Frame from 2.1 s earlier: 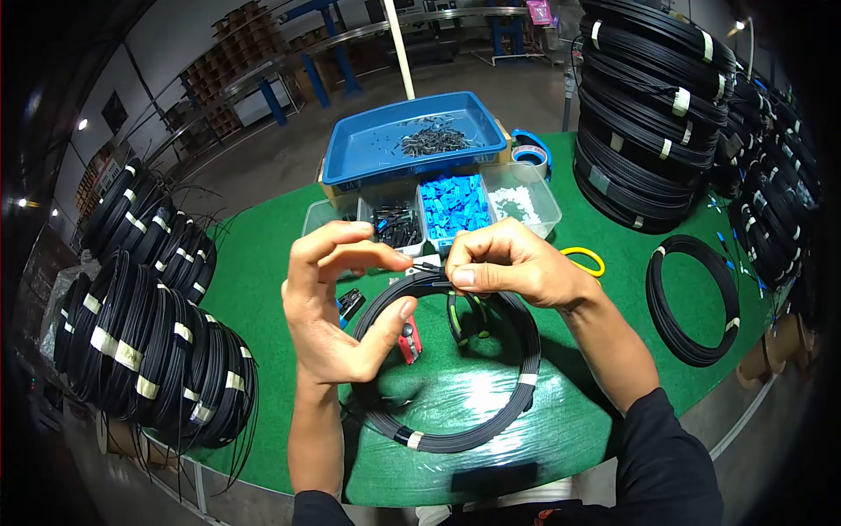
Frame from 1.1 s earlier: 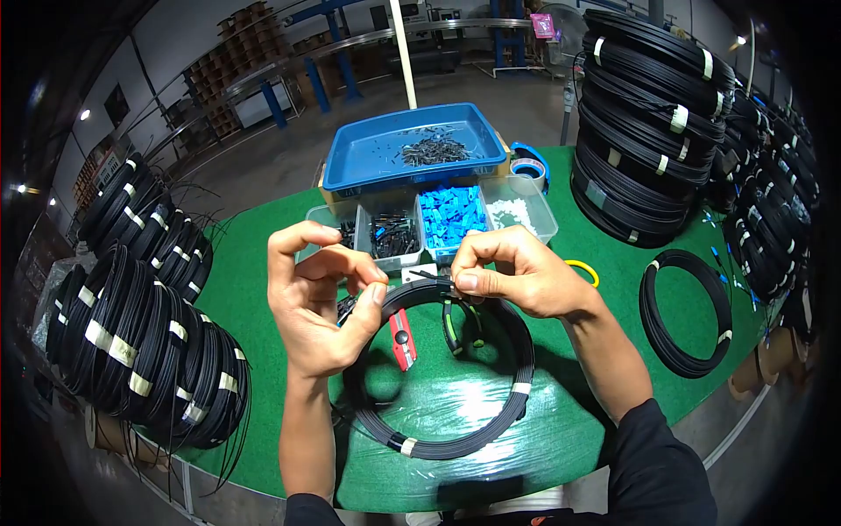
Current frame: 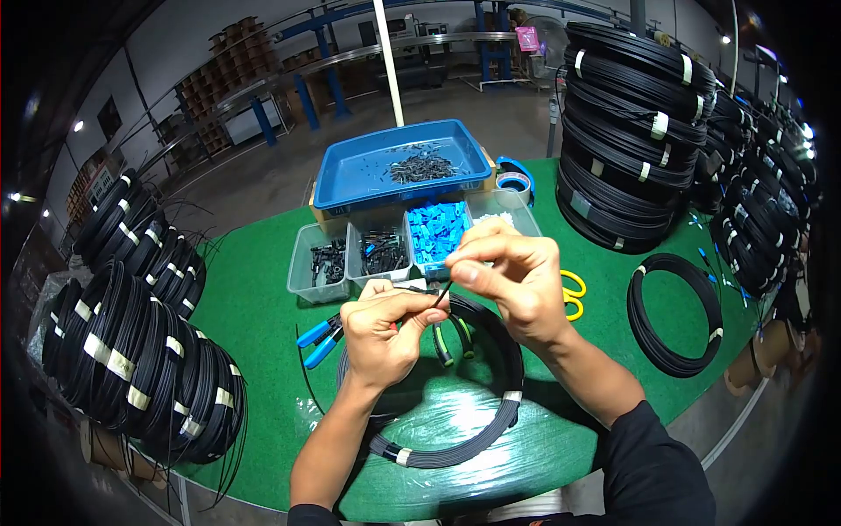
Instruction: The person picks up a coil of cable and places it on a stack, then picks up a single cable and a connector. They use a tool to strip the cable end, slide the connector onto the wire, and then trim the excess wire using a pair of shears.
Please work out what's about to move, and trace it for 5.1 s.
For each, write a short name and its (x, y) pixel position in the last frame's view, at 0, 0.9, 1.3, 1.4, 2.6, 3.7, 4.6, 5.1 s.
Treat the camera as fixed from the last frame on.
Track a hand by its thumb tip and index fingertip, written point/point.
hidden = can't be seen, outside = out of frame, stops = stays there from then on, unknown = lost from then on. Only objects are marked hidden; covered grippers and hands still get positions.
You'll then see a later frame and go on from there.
free end of coiled black cable: (443, 293) (435, 316) (363, 273) (334, 265) (412, 259) (418, 268) (410, 275) (404, 278)
left hand: (438, 310)/(441, 302) (435, 333)/(434, 341) (376, 278)/(378, 277) (351, 266)/(353, 260) (341, 252)/(345, 259) (377, 300)/(322, 258) (377, 293)/(324, 261) (367, 296)/(310, 236)
right hand: (463, 267)/(460, 259) (469, 309)/(469, 194) (495, 222)/(503, 189) (475, 234)/(478, 213) (408, 238)/(407, 231) (440, 257)/(441, 252) (433, 268)/(437, 260) (434, 286)/(430, 275)

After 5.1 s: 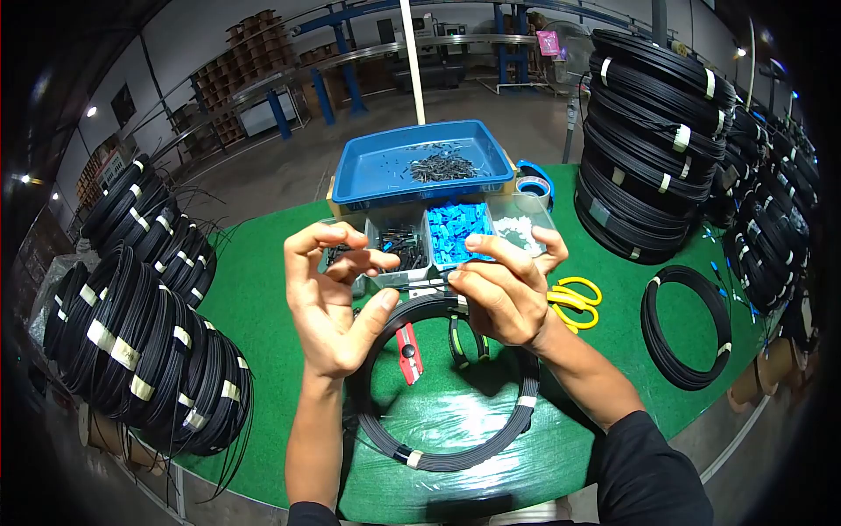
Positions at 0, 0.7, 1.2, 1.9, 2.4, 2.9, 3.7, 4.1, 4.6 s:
free end of coiled black cable: (431, 279) (429, 279) (462, 248) (440, 294) (439, 295) (449, 258) (435, 268) (426, 277) (426, 278)
left hand: (394, 295)/(337, 230) (389, 289)/(338, 230) (367, 287)/(305, 242) (398, 299)/(367, 262) (404, 305)/(379, 258) (403, 294)/(367, 234) (366, 272)/(332, 226) (383, 280)/(352, 235) (389, 283)/(355, 235)
right hand: (461, 288)/(459, 277) (467, 285)/(458, 270) (471, 254)/(474, 252) (455, 291)/(463, 307) (456, 291)/(464, 307) (470, 263)/(473, 262) (466, 276)/(460, 267) (461, 283)/(457, 273) (460, 284)/(456, 272)

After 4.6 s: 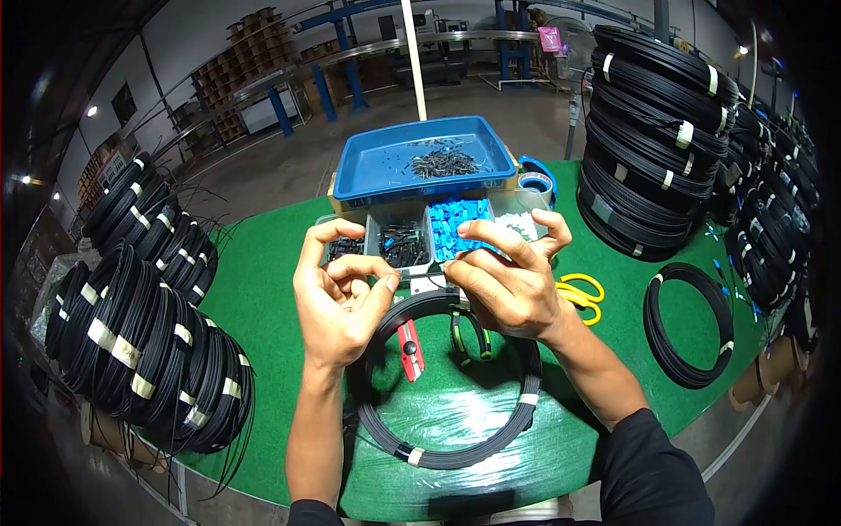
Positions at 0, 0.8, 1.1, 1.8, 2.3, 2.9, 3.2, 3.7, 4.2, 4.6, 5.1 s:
free end of coiled black cable: (427, 275) (445, 261) (450, 285) (448, 288) (452, 286) (452, 286) (450, 286) (445, 270) (430, 275) stops
left hand: (390, 280)/(355, 231) (354, 264)/(307, 227) (401, 289)/(360, 248) (399, 298)/(362, 259) (394, 294)/(352, 260) (395, 296)/(361, 256) (403, 291)/(374, 261) (381, 282)/(340, 217) (381, 273)/(342, 227) (396, 284)/(360, 232) (392, 283)/(354, 230)
right hand: (462, 280)/(458, 269) (464, 263)/(468, 258) (470, 274)/(472, 286) (466, 286)/(470, 304) (470, 284)/(474, 299) (470, 284)/(473, 297) (467, 288)/(471, 300) (467, 277)/(466, 270) (462, 284)/(457, 276) (464, 286)/(458, 276) (467, 282)/(464, 272)

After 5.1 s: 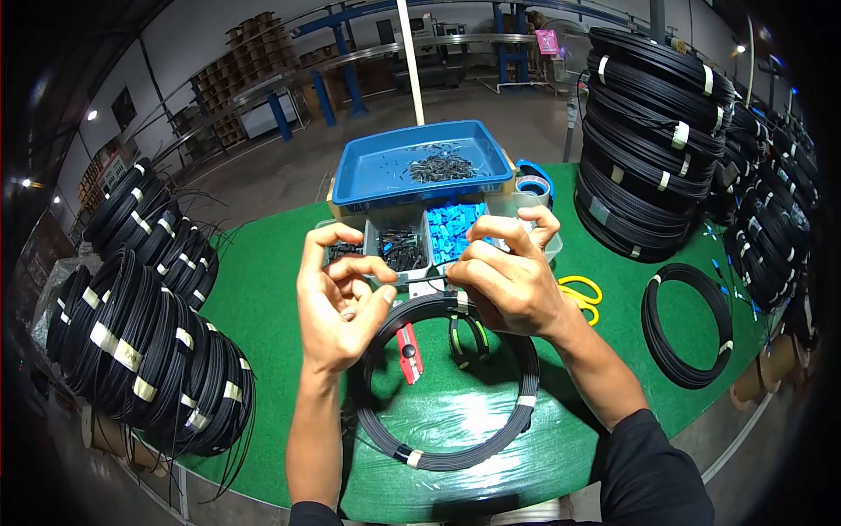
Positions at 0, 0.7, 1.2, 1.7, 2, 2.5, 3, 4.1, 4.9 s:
free end of coiled black cable: (426, 279) (426, 282) (425, 283) (425, 282) (424, 280) (445, 279) (441, 286) stops
left hand: (389, 287)/(351, 235) (390, 292)/(358, 245) (388, 293)/(357, 244) (382, 288)/(347, 240) (380, 285)/(345, 243) (398, 303)/(350, 263) (404, 296)/(368, 281) (393, 305)/(357, 249) (368, 284)/(325, 230)

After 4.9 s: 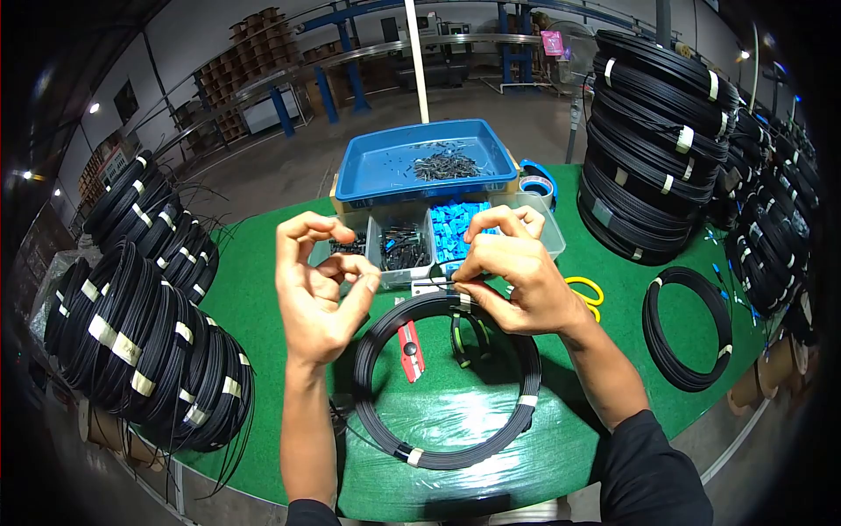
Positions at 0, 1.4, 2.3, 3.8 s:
free end of coiled black cable: (443, 283) (437, 285) (459, 256) (460, 239)
left hand: (373, 280)/(331, 224) (399, 289)/(363, 227) (359, 263)/(330, 227) (397, 248)/(397, 239)
right hand: (466, 290)/(468, 284) (466, 290)/(464, 283) (478, 263)/(483, 260) (469, 223)/(468, 218)

